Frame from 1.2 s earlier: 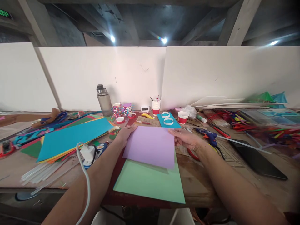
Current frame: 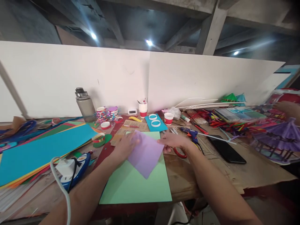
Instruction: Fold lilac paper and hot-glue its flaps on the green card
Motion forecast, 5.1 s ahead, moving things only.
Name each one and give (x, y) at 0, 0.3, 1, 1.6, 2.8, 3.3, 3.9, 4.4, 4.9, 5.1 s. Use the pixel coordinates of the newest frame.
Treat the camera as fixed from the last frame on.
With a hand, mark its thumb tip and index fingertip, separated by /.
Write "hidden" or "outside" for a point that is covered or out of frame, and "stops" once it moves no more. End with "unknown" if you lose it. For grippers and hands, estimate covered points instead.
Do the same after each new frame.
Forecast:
lilac paper sheet: (144, 153) (142, 155) (142, 155) (138, 153) stops
left hand: (138, 140)/(137, 134) (144, 153)/(144, 142) (148, 157)/(151, 151) (149, 155)/(147, 142) stops
right hand: (155, 144)/(163, 150) (158, 138)/(165, 145) (153, 147)/(151, 145) (152, 149)/(151, 145) (150, 148)/(151, 139) (149, 150)/(150, 141) (150, 167)/(152, 159) (142, 149)/(145, 137) stops

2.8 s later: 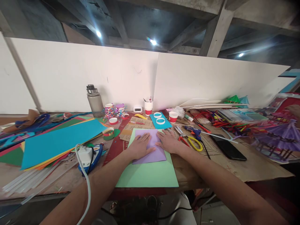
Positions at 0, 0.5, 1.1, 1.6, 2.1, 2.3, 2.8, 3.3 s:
right hand: (155, 142)/(155, 134) (155, 144)/(155, 137) (156, 158)/(157, 152) (148, 143)/(150, 133) (148, 143)/(149, 134) (148, 143)/(150, 134) (149, 143)/(149, 136) (160, 134)/(162, 128)

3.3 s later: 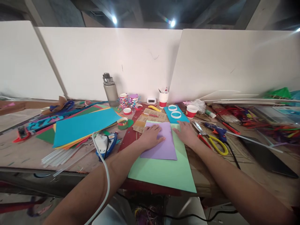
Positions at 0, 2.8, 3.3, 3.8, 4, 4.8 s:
lilac paper sheet: (158, 140) (158, 140) (154, 135) (153, 132) stops
orange utility knife: hidden hidden hidden (192, 118) (182, 119) (186, 132)
left hand: (165, 138)/(162, 130) (167, 144)/(166, 132) (171, 142)/(167, 133) (165, 142)/(164, 141) (164, 141)/(165, 137) (164, 139)/(168, 133)

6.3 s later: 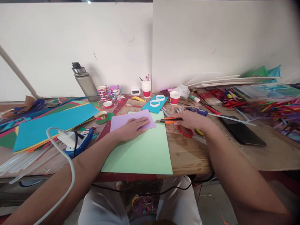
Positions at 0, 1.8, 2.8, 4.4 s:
orange utility knife: (170, 119) (169, 125) (164, 126) (158, 130)
right hand: (175, 123)/(168, 117) (174, 126)/(164, 122) (169, 129)/(160, 124) (164, 132)/(154, 128)

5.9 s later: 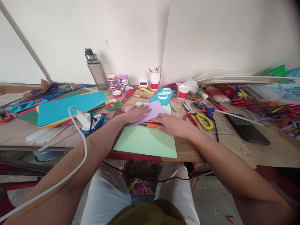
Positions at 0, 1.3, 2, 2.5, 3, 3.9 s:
lilac paper sheet: (146, 113) (146, 113) (146, 113) (145, 116) (146, 119) (146, 120)
orange utility knife: (153, 124) (181, 110) (179, 107) (177, 105) stops
left hand: (147, 113)/(151, 109) (147, 114)/(151, 109) (147, 113)/(150, 107) (143, 112)/(141, 107) stops
right hand: (157, 127)/(151, 122) (182, 113)/(181, 109) (166, 102)/(169, 101) (158, 114)/(161, 107) (156, 114)/(160, 108) (158, 112)/(161, 106)

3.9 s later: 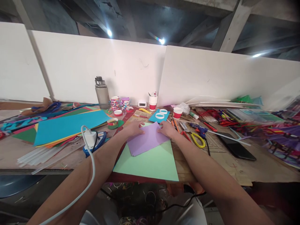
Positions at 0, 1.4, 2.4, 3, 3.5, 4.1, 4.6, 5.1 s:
lilac paper sheet: (147, 138) (147, 144) (150, 132) (151, 127) (152, 130) (153, 127) (152, 129) (149, 135)
left hand: (144, 132)/(143, 125) (148, 136)/(142, 129) (148, 123)/(146, 122) (146, 120)/(144, 119) (148, 121)/(146, 119) (149, 119)/(147, 118) (148, 119)/(146, 119) (148, 126)/(145, 125)
right hand: (158, 131)/(160, 125) (159, 135)/(162, 130) (162, 116)/(165, 113) (159, 124)/(159, 122) (159, 120)/(160, 121) (160, 119)/(160, 118) (159, 120)/(160, 120) (157, 127)/(160, 127)

